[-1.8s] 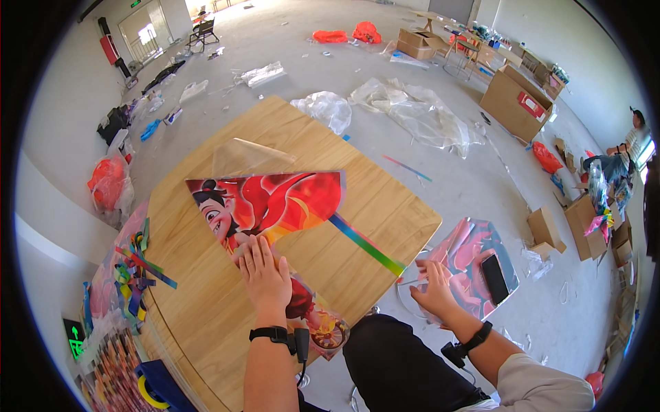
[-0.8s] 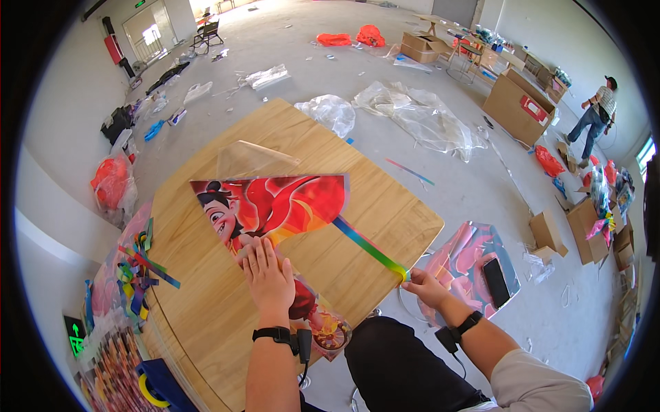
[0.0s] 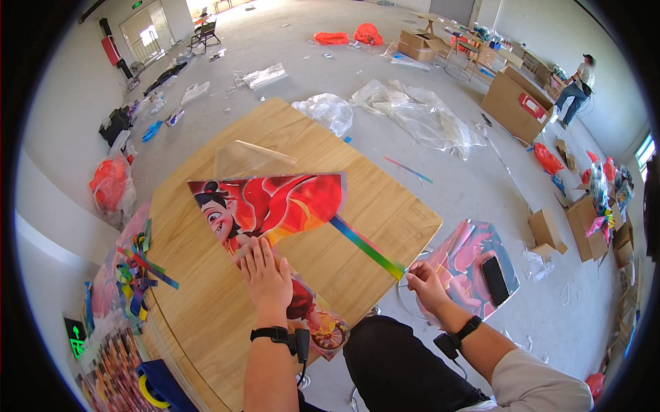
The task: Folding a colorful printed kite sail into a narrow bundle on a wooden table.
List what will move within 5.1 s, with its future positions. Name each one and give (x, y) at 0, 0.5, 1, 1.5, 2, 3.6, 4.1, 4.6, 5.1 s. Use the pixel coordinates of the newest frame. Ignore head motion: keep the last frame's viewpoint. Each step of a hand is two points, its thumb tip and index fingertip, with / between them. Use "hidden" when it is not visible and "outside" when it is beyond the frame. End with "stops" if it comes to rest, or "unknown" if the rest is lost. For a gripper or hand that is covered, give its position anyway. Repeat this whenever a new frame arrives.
right hand: (405, 275)/(409, 269) (398, 277)/(396, 277) (402, 292)/(398, 287) (373, 233)/(376, 235) (268, 205)/(279, 208) (337, 202)/(327, 193) (320, 217)/(315, 202) (328, 212)/(323, 199) (327, 221)/(321, 200)

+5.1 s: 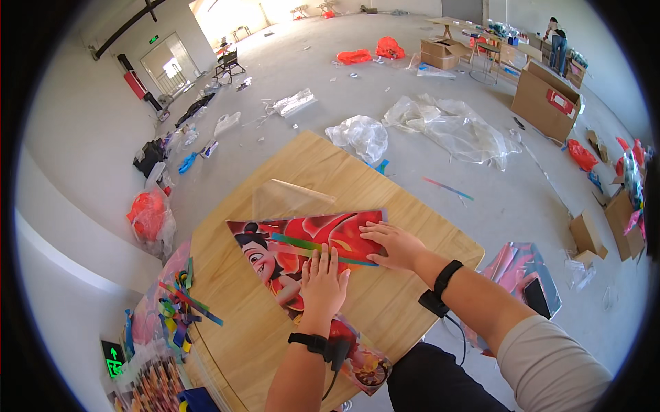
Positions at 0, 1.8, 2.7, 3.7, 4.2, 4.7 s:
left hand: (346, 271)/(331, 248) (312, 262)/(305, 239) (307, 268)/(306, 248) (302, 265)/(291, 247) (321, 272)/(307, 247) (318, 268)/(306, 248)

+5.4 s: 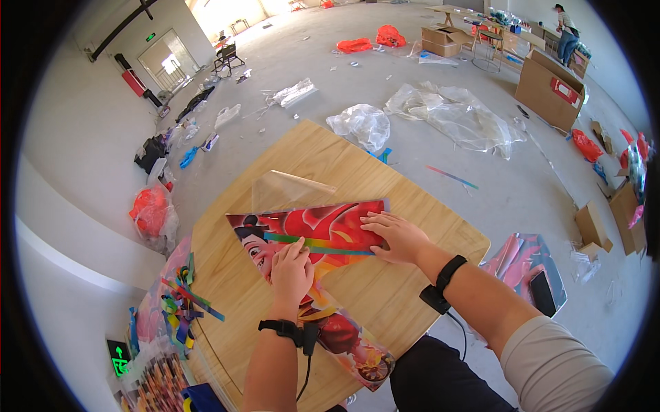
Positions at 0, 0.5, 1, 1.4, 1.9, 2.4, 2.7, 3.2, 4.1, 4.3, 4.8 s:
red printed kite sail with rainbow tail: (315, 253) (315, 252) (312, 252) (315, 252) (315, 251) (320, 242) (316, 242) (323, 264) (312, 273) (315, 274) (321, 275)
left hand: (306, 261)/(307, 251) (304, 260)/(306, 248) (298, 261)/(299, 246) (307, 259)/(295, 237) (317, 259)/(297, 238) (323, 254)/(301, 234) unknown

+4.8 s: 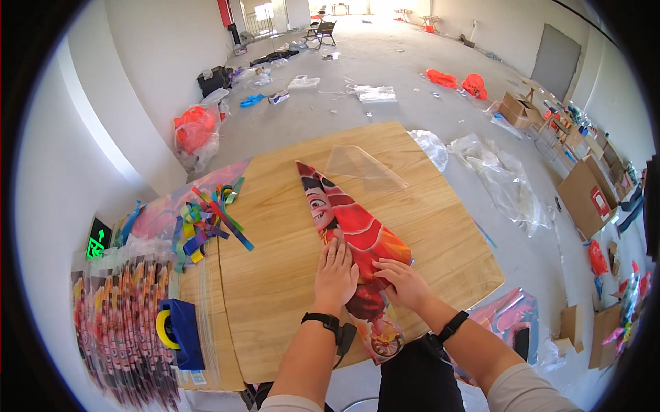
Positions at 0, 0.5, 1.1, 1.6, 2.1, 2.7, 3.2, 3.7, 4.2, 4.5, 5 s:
red printed kite sail with rainbow tail: (360, 250) (360, 250) (362, 248) (357, 237) (359, 249) (354, 250) (354, 256) (352, 259) (350, 258) (352, 256) (353, 251)
left hand: (356, 267)/(345, 247) (368, 273)/(353, 241) (367, 276)/(355, 242) (358, 272)/(342, 239) (364, 274)/(346, 242) (361, 273)/(344, 241) (358, 274)/(343, 238) (368, 340)/(371, 305) (354, 374)/(377, 351) (367, 316)/(370, 287) (370, 304)/(363, 273)
right hand: (386, 286)/(376, 275) (385, 277)/(377, 259) (374, 283)/(373, 250) (364, 283)/(364, 248) (373, 282)/(373, 250) unknown

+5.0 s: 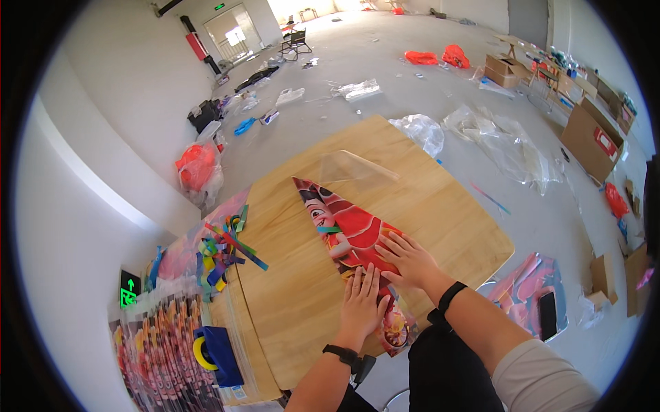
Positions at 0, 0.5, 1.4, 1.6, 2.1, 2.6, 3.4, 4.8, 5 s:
left hand: (387, 297)/(374, 269) (393, 294)/(379, 267) (394, 293)/(382, 272) (396, 293)/(383, 273) (392, 294)/(381, 275) (386, 296)/(381, 281) (387, 298)/(381, 278) (379, 297)/(370, 272) (394, 304)/(380, 275)
right hand: (383, 275)/(378, 245) (401, 239)/(407, 228) (368, 270)/(357, 257) (363, 272)/(357, 260) (361, 247)/(362, 255) (368, 260)/(357, 254) (352, 250)/(342, 253) (362, 262)/(360, 258) (363, 262)/(361, 258)

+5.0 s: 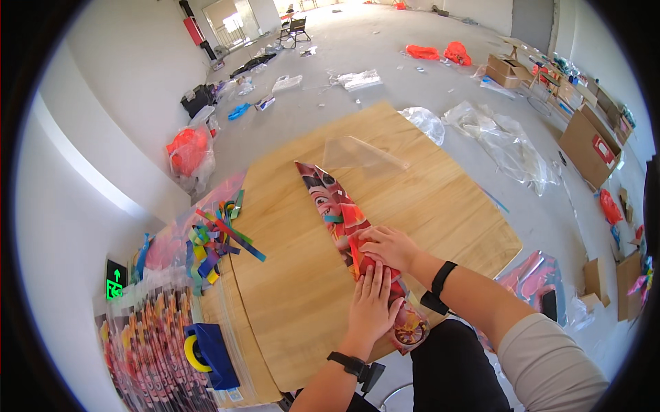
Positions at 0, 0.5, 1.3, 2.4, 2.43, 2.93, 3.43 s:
left hand: (401, 299)/(387, 269) (379, 292)/(375, 275) (347, 237)/(341, 222) (329, 213)/(323, 208) (330, 218)/(325, 213) (335, 240)/(340, 229) (355, 252)/(347, 228)
right hand: (368, 255)/(366, 250) (375, 270)/(361, 243) (371, 280)/(357, 252) stops

